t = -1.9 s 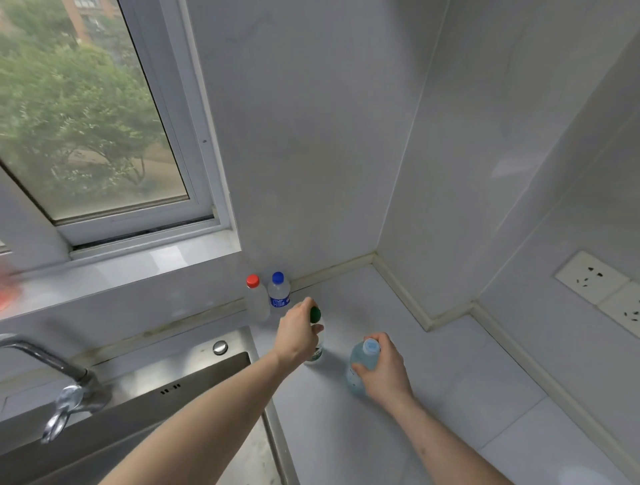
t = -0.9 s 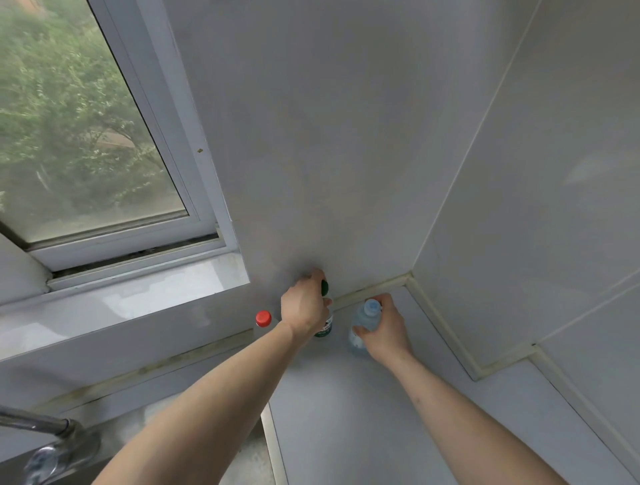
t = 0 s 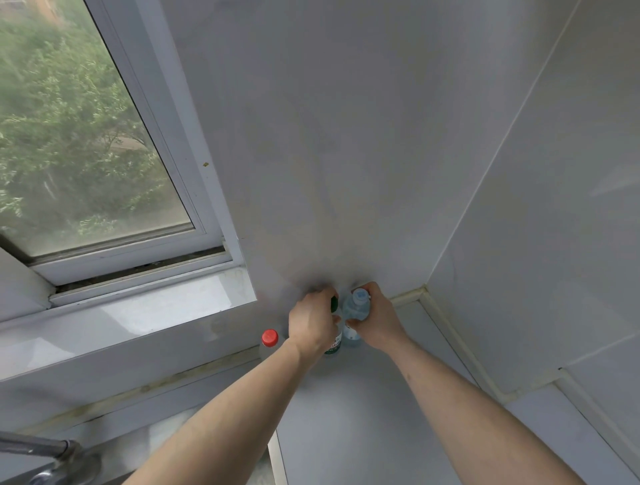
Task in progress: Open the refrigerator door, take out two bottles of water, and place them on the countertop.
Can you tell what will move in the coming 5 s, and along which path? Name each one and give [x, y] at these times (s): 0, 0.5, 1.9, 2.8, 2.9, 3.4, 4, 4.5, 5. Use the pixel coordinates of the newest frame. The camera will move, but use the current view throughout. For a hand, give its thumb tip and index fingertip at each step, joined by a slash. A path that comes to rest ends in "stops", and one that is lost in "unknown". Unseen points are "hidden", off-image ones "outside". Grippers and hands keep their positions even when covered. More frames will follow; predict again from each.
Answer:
pale blue water bottle: [355, 316] [354, 315] [353, 329] [353, 329] hidden hidden hidden hidden hidden
left hand: [331, 312]/[331, 302] [332, 313]/[333, 293] outside unknown
right hand: [352, 321]/[357, 298] [352, 320]/[357, 297] outside unknown

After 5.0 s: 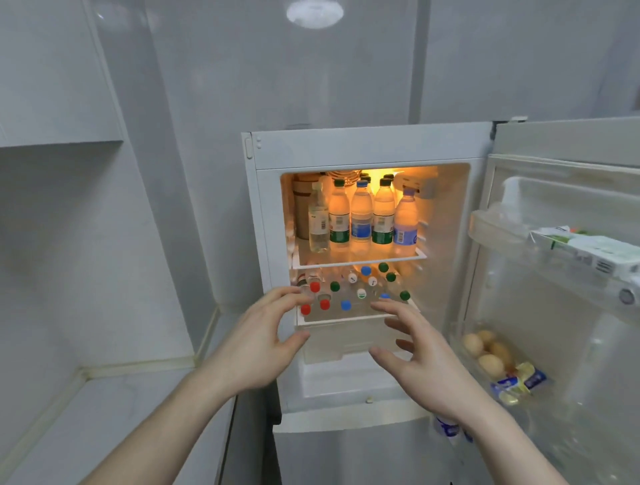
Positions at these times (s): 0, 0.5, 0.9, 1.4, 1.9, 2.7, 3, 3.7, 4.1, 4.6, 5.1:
clear bottle with pale blue cap: [318, 218] [318, 218] [318, 218] [318, 218] [320, 220] [321, 221] [317, 226] [324, 225] [299, 276] outside hidden
green-capped water bottle: [339, 214] [339, 214] [339, 214] [339, 214] [340, 218] [343, 219] [344, 225] [346, 225] [337, 255] [213, 441] outside
left hand: [309, 328]/[316, 296] [330, 236]/[329, 215] [328, 200]/[324, 197] [321, 211]/[321, 180] [314, 204]/[314, 180] [316, 202]/[315, 193] [318, 194]/[310, 184] [329, 211]/[326, 200] [290, 252]/[291, 238] outside unknown
right hand: [374, 346]/[372, 305] [355, 244]/[359, 216] [351, 207]/[357, 184] [347, 203]/[350, 175] [340, 197]/[338, 184] [336, 195]/[343, 191] [338, 190]/[344, 190] [337, 207]/[348, 202] [325, 233]/[335, 216] [177, 456]/[176, 426] outside

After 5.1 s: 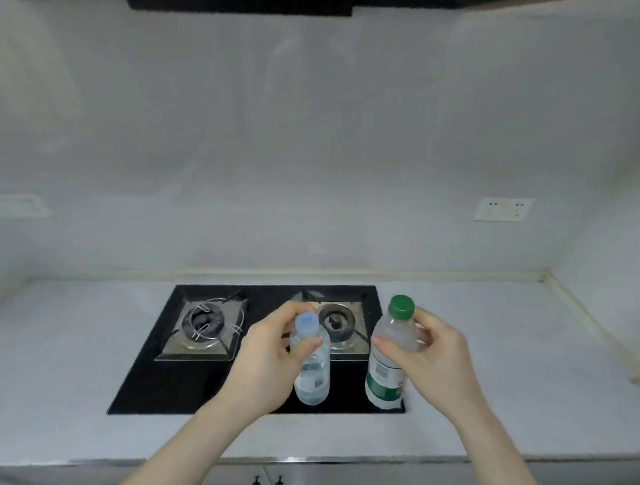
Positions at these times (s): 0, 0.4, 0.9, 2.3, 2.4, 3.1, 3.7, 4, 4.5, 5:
clear bottle with pale blue cap: [311, 361] [216, 390] outside outside outside outside outside outside outside outside
green-capped water bottle: [390, 354] [286, 357] [86, 430] outside outside outside outside outside outside outside
left hand: [319, 338]/[321, 318] [207, 365]/[201, 345] outside outside outside outside outside outside outside outside
right hand: [380, 347]/[391, 320] [267, 357]/[273, 321] [43, 446]/[47, 402] outside outside outside outside outside outside outside

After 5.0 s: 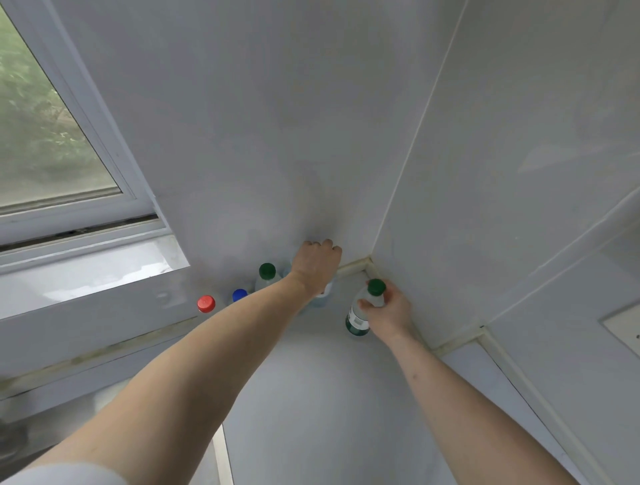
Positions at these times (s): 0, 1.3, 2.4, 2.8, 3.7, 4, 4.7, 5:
green-capped water bottle: [365, 308] [346, 264] [339, 272] [339, 272] hidden hidden hidden hidden
left hand: [314, 268]/[328, 253] [308, 280]/[315, 245] outside/[421, 483] outside unknown
right hand: [360, 299]/[365, 287] [346, 273]/[361, 243] outside unknown

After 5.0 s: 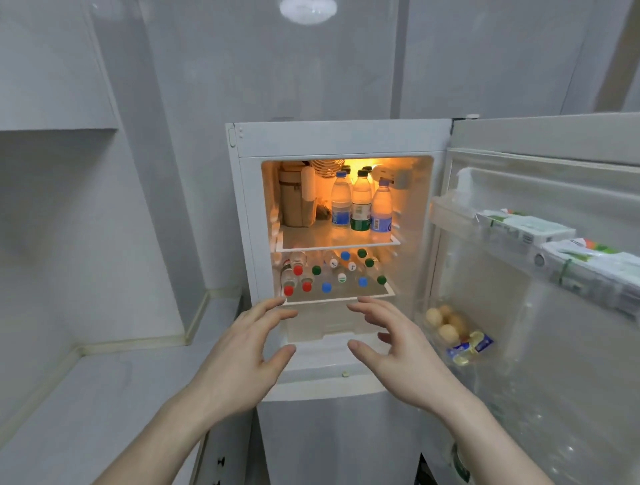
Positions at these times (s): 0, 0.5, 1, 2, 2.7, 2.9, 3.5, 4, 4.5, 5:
blue-capped bottle with blue label: [341, 200] [341, 200] [341, 200] [340, 201] [331, 204] [323, 212] [276, 254] [189, 314] [110, 370] outside
green-capped water bottle: [361, 202] [361, 202] [361, 202] [359, 203] [355, 204] [354, 207] [321, 237] [234, 297] [167, 338] [85, 434]
left hand: [294, 341]/[299, 307] [315, 277]/[319, 253] [322, 245]/[328, 228] [349, 200]/[330, 187] [340, 211]/[330, 196] [332, 217]/[326, 203] [285, 268]/[280, 237] [201, 325]/[182, 297] [137, 373]/[102, 353] outside
right hand: [354, 340]/[349, 303] [352, 279]/[351, 250] [350, 252]/[354, 229] [359, 189]/[371, 170] [345, 197]/[359, 184] [344, 201]/[356, 188] [309, 231]/[319, 210] [223, 294]/[220, 273] [161, 333]/[150, 314] [79, 432]/[56, 415]

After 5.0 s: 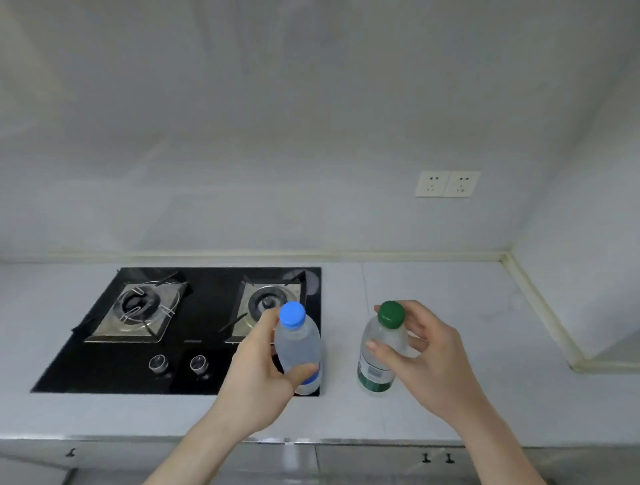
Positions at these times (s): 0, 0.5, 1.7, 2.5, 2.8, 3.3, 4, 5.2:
blue-capped bottle with blue label: [298, 349] [13, 410] outside outside outside outside outside outside
green-capped water bottle: [382, 348] [98, 379] outside outside outside outside outside outside
left hand: [315, 368]/[301, 326] [72, 412]/[37, 365] outside outside outside outside outside outside
right hand: [374, 348]/[381, 319] [116, 368]/[107, 338] outside outside outside outside outside outside

